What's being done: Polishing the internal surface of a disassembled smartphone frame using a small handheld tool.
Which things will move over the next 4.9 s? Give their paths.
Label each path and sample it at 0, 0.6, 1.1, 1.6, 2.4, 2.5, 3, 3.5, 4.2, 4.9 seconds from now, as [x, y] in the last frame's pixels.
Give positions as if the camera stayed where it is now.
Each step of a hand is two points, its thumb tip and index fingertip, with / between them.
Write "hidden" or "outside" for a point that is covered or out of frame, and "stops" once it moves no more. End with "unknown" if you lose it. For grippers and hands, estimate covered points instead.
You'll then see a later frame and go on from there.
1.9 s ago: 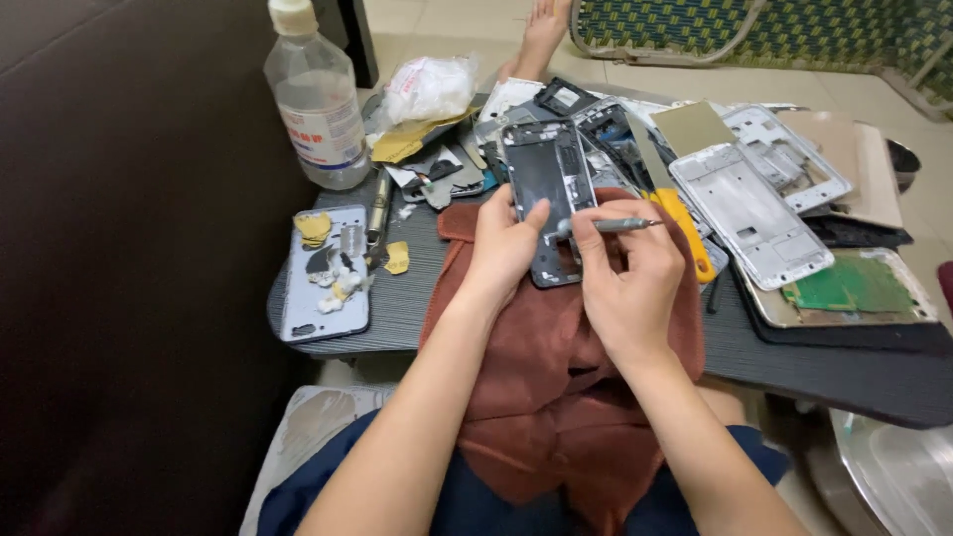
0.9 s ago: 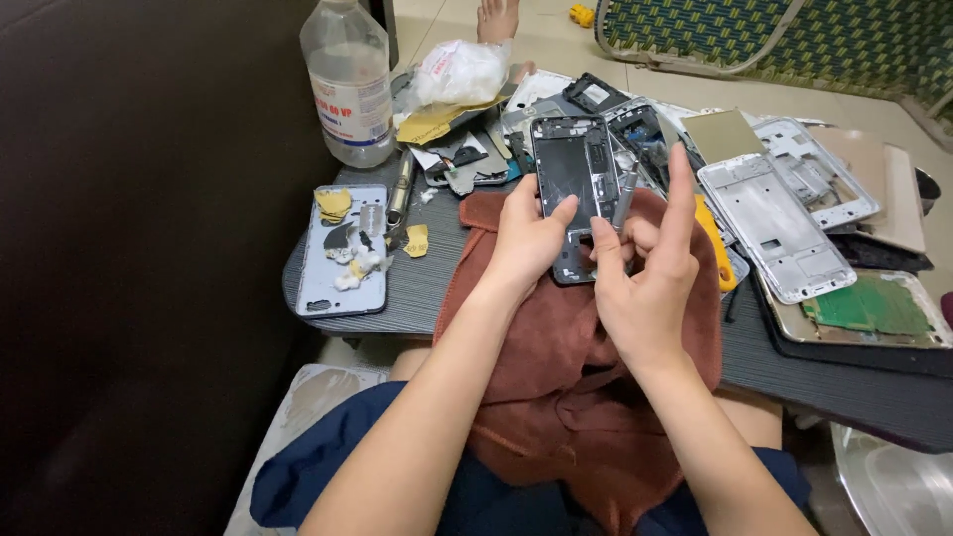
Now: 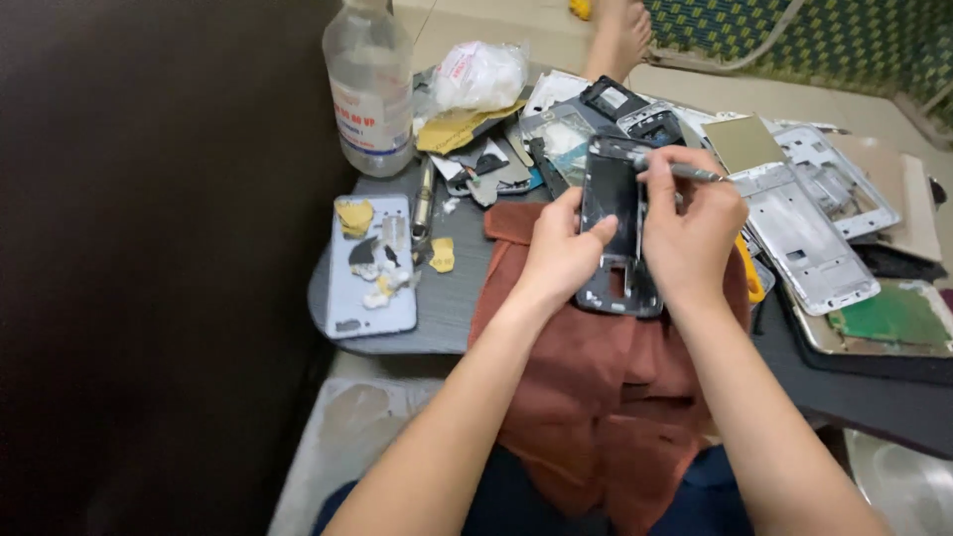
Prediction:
black smartphone frame: [621, 226] [606, 274] [463, 268] [488, 269] [548, 288] [543, 289] [549, 292] [558, 296] [541, 290] [546, 292]
small gray screwdriver: [682, 170] [693, 202] [695, 266] [701, 278] [665, 237] [649, 241] [604, 260] [614, 254] [593, 248] [613, 247]
left hand: [613, 217]/[615, 207] [634, 242]/[635, 228] [479, 261]/[489, 247] [501, 265]/[505, 250] [481, 298]/[439, 298] [479, 297]/[451, 302] [489, 277]/[461, 280] [488, 301]/[448, 297] [491, 295]/[463, 289] [494, 297]/[467, 286]
right hand: [656, 158]/[646, 161] [660, 189]/[654, 175] [659, 249]/[651, 237] [662, 260]/[656, 250] [639, 220]/[634, 218] [609, 231]/[609, 231] [571, 252]/[575, 244] [593, 245]/[588, 237] [579, 246]/[576, 236] [593, 244]/[591, 233]

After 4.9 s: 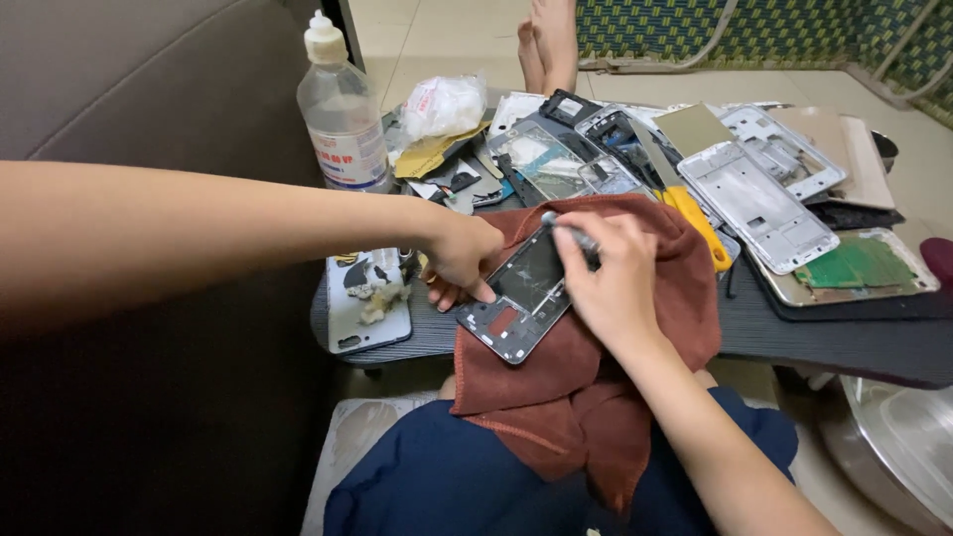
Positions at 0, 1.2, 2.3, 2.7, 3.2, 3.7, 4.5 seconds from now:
small gray screwdriver: [578, 235] [577, 239] [573, 243] [626, 226] [628, 233] [604, 235] [622, 230]
left hand: [483, 300]/[457, 295] [485, 298]/[457, 298] [468, 308]/[435, 308] [468, 303]/[450, 307] [466, 303]/[448, 307] [469, 304]/[449, 311] [509, 275]/[488, 270]
right hand: [559, 236]/[555, 226] [559, 235]/[555, 226] [554, 238]/[551, 231] [604, 208]/[611, 224] [610, 215]/[607, 235] [574, 225]/[584, 235] [600, 208]/[592, 217]

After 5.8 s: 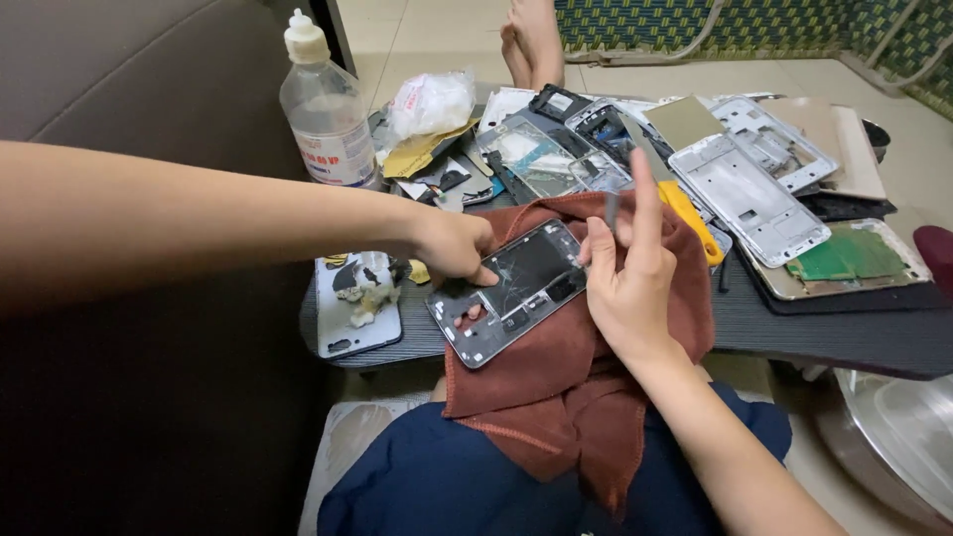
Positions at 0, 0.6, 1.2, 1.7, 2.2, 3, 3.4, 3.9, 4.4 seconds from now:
small gray screwdriver: [610, 216] [608, 259] [625, 257] [642, 259] [647, 262] [632, 263] [635, 263] [626, 262] [636, 264]
left hand: [497, 290]/[489, 285] [508, 298]/[485, 283] [513, 310]/[484, 289] stops
right hand: [597, 216]/[637, 152] [564, 234]/[602, 246] [610, 199]/[578, 272] [627, 204]/[597, 279] [637, 206]/[595, 276] [613, 207]/[584, 271] [617, 206]/[588, 276] [608, 204]/[574, 270] [626, 203]/[589, 274]

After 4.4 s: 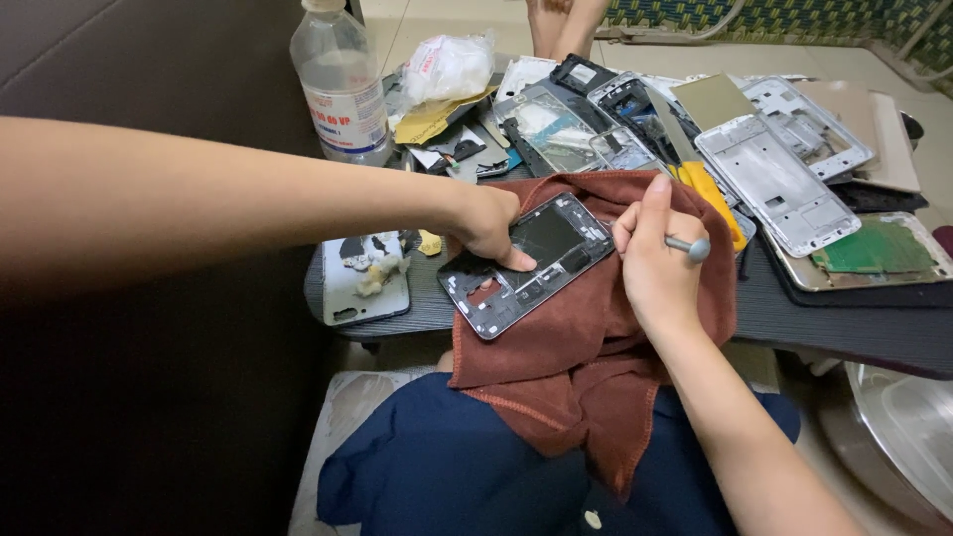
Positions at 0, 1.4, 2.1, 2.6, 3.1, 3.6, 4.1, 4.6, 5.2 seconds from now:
small gray screwdriver: [669, 241] [665, 240] [666, 242] [660, 239] [657, 246] [652, 247] [658, 245] [656, 242] [647, 243]
right hand: [664, 176]/[617, 250] [655, 177]/[623, 254] [653, 179]/[622, 255] [649, 178]/[614, 251] [644, 181]/[614, 259] [635, 185]/[607, 263] [650, 183]/[615, 256] [643, 181]/[603, 255] [638, 180]/[599, 251]

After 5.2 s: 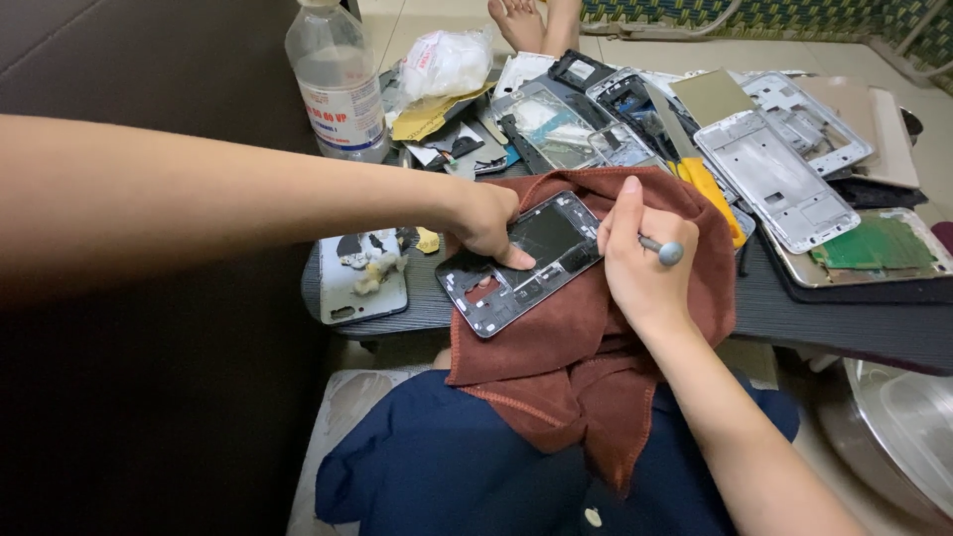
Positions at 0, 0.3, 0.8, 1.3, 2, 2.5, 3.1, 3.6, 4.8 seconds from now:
right hand: [634, 178]/[596, 249] [629, 184]/[596, 256] [648, 184]/[606, 257] [635, 185]/[588, 240] [601, 196]/[587, 237] [601, 192]/[592, 238] [599, 196]/[590, 238] [598, 199]/[587, 234] [608, 197]/[586, 234]

